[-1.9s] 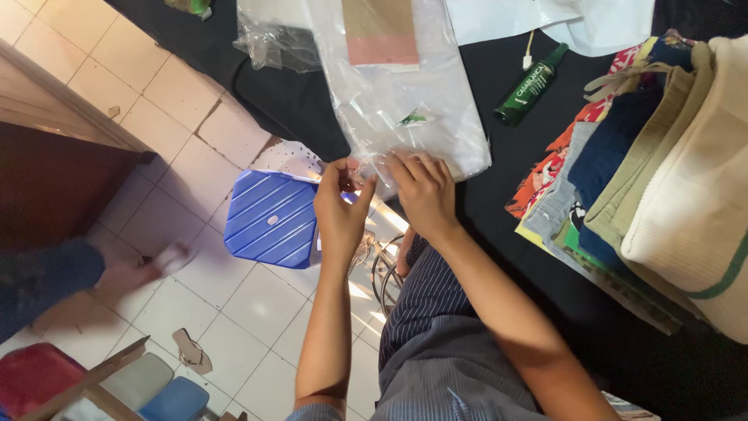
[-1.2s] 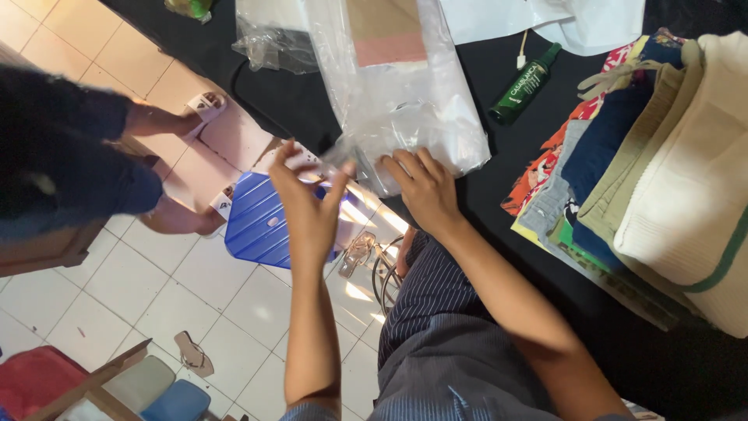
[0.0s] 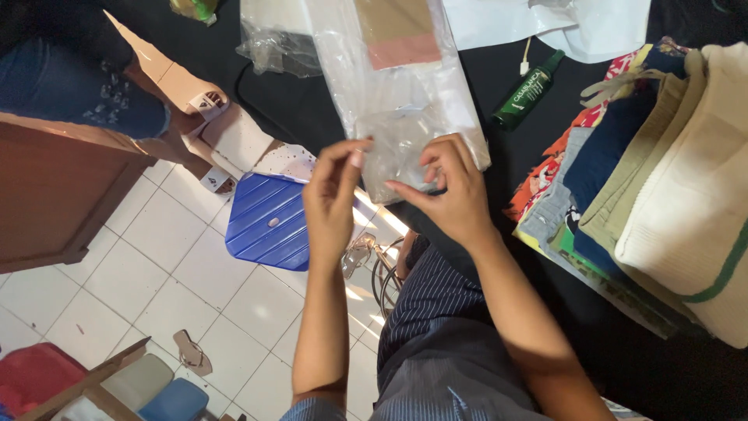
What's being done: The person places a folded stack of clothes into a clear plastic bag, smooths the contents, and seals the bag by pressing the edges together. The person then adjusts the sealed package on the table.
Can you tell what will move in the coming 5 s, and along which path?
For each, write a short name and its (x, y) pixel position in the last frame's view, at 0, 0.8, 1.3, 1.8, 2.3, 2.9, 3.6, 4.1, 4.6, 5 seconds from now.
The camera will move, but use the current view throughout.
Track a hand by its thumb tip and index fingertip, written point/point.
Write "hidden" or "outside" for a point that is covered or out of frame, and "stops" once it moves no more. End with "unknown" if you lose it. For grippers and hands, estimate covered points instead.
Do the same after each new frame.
clear plastic bag: (400, 152) (415, 149) (418, 131) (426, 144) (419, 139) (448, 200) (453, 210) (439, 205) (440, 212) (440, 212)
green spray bottle: (526, 92) (526, 92) (526, 92) (526, 92) (526, 92) (526, 92) (526, 92) (526, 92) (520, 91) outside
left hand: (358, 157)/(365, 145) (377, 147)/(376, 114) (383, 143)/(376, 101) (374, 145)/(382, 92) (373, 145)/(390, 95) (367, 143)/(389, 98) (377, 140)/(395, 100) (393, 133)/(428, 84) (415, 106)/(409, 50) (393, 9)/outside
right hand: (399, 187)/(422, 158) (453, 136)/(456, 137) (407, 160)/(407, 142) (491, 138)/(490, 130) (446, 140)/(448, 132) (471, 216)/(492, 196) (497, 221)/(506, 203) (474, 175)/(481, 163) (492, 105)/(528, 79) outside

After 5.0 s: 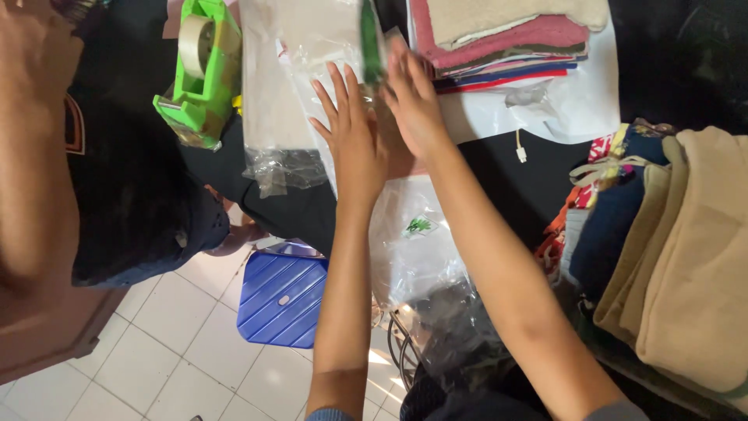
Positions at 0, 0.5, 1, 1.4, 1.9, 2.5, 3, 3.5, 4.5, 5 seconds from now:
clear plastic bag: (438, 292) (441, 292) (445, 309) (444, 307) (440, 305) (428, 297) (438, 310) (447, 338) (485, 352) (518, 353)
left hand: (371, 118)/(348, 67) (405, 226)/(406, 179) (401, 228)/(398, 198) (403, 223)/(401, 195) (404, 218)/(402, 193) (415, 147)/(414, 116) (404, 146)/(408, 116) (424, 154)/(415, 145) (431, 182)/(426, 156) (430, 179)/(414, 148)
right hand: (397, 64)/(396, 41) (471, 244)/(472, 225) (486, 284)/(493, 281) (498, 309)/(496, 276) (506, 344)/(519, 324) (481, 283)/(491, 267) (519, 331)/(516, 316) (491, 323)/(508, 292) (489, 336)/(531, 302) (587, 387)/(582, 369)

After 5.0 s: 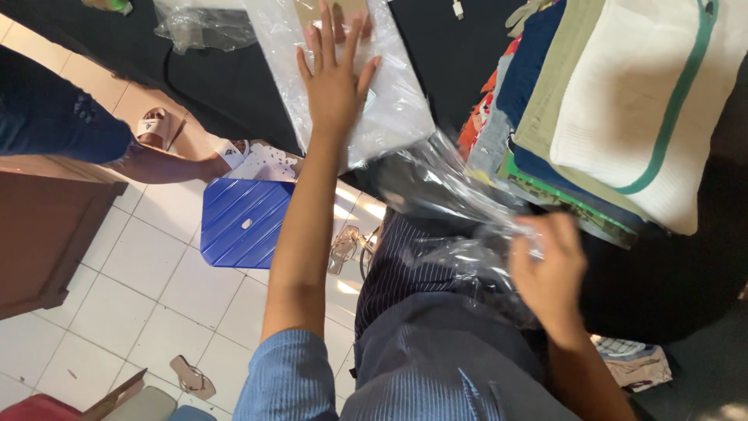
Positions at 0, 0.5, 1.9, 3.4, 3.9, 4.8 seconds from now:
clear plastic bag: (467, 228) (447, 271) (490, 178) (516, 126) (472, 131) outside
left hand: (376, 60)/(357, 22) (404, 147)/(400, 76) (427, 130)/(432, 116) (504, 109)/(511, 67) (550, 137)/(549, 88) (695, 8)/outside
right hand: (525, 235)/(520, 218) (476, 203)/(491, 188) (510, 283)/(571, 216) (645, 188)/(708, 158) (556, 165)/(601, 127) (708, 125)/outside

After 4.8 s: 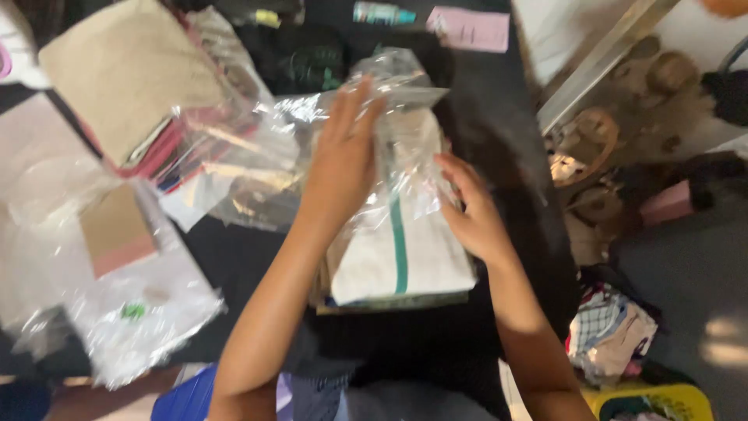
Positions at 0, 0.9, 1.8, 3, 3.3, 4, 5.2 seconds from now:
clear plastic bag: (310, 146) (338, 128) (296, 170) (277, 278) (272, 273) (271, 264) (255, 303)
pink paper receipt: (470, 28) (470, 28) (469, 113) (402, 232) (401, 233) (408, 229) (379, 193)
left hand: (359, 148)/(376, 104) (414, 132)/(412, 108) (290, 173)/(308, 141) (363, 257)/(330, 214) (384, 270)/(337, 215) (333, 254)/(290, 209) (300, 317)/(245, 285)
right hand: (437, 196)/(439, 159) (451, 78)/(468, 51) (475, 104)/(479, 94) (387, 263)/(388, 208) (405, 215)/(399, 192) (387, 244)/(396, 192) (315, 392)/(310, 312)

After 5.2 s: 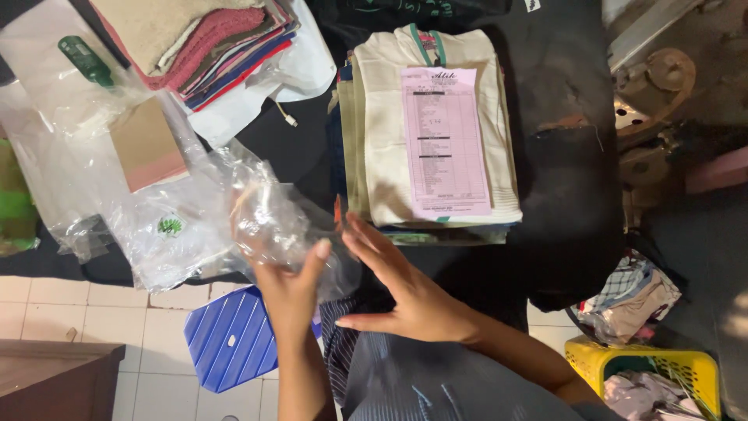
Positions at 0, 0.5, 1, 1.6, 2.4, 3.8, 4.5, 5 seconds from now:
clear plastic bag: (280, 228) (328, 271) (405, 303) (445, 295) (437, 253) (375, 276) (364, 268) (382, 270)
left hand: (329, 245)/(268, 208) (247, 276)/(230, 267) (326, 306)/(316, 277) (371, 324)/(366, 286) (366, 265)/(323, 191) (354, 253)/(355, 237) (329, 243)/(312, 246) (355, 270)/(334, 221)
right hand: (349, 321)/(349, 237) (440, 281)/(420, 276) (540, 366)/(505, 312) (575, 294)/(568, 268) (554, 231)/(551, 222) (514, 262)/(509, 243) (463, 252)/(473, 229) (528, 237)/(526, 232)

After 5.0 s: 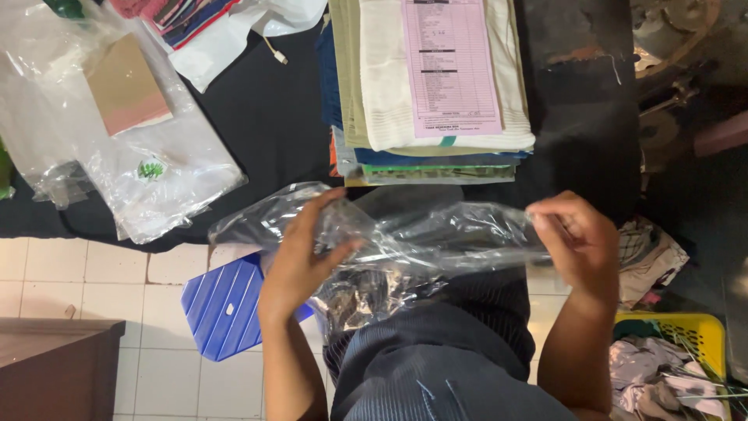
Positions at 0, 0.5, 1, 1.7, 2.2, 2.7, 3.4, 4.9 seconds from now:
clear plastic bag: (386, 246) (514, 219) (458, 250) (439, 266) (416, 247) (365, 248) (375, 248) (369, 242)
left hand: (359, 245)/(338, 192) (461, 259)/(466, 231) (409, 229)/(414, 225) (345, 244)/(365, 234) (379, 225)/(389, 214) (437, 215)/(455, 227) (445, 218)/(460, 233) (426, 220)/(422, 195)
right hand: (538, 218)/(536, 212) (661, 164)/(682, 152) (584, 240)/(591, 211) (552, 223)/(538, 209) (504, 205)/(511, 202) (441, 199)/(455, 220) (450, 198)/(458, 215) (449, 195)/(447, 189)

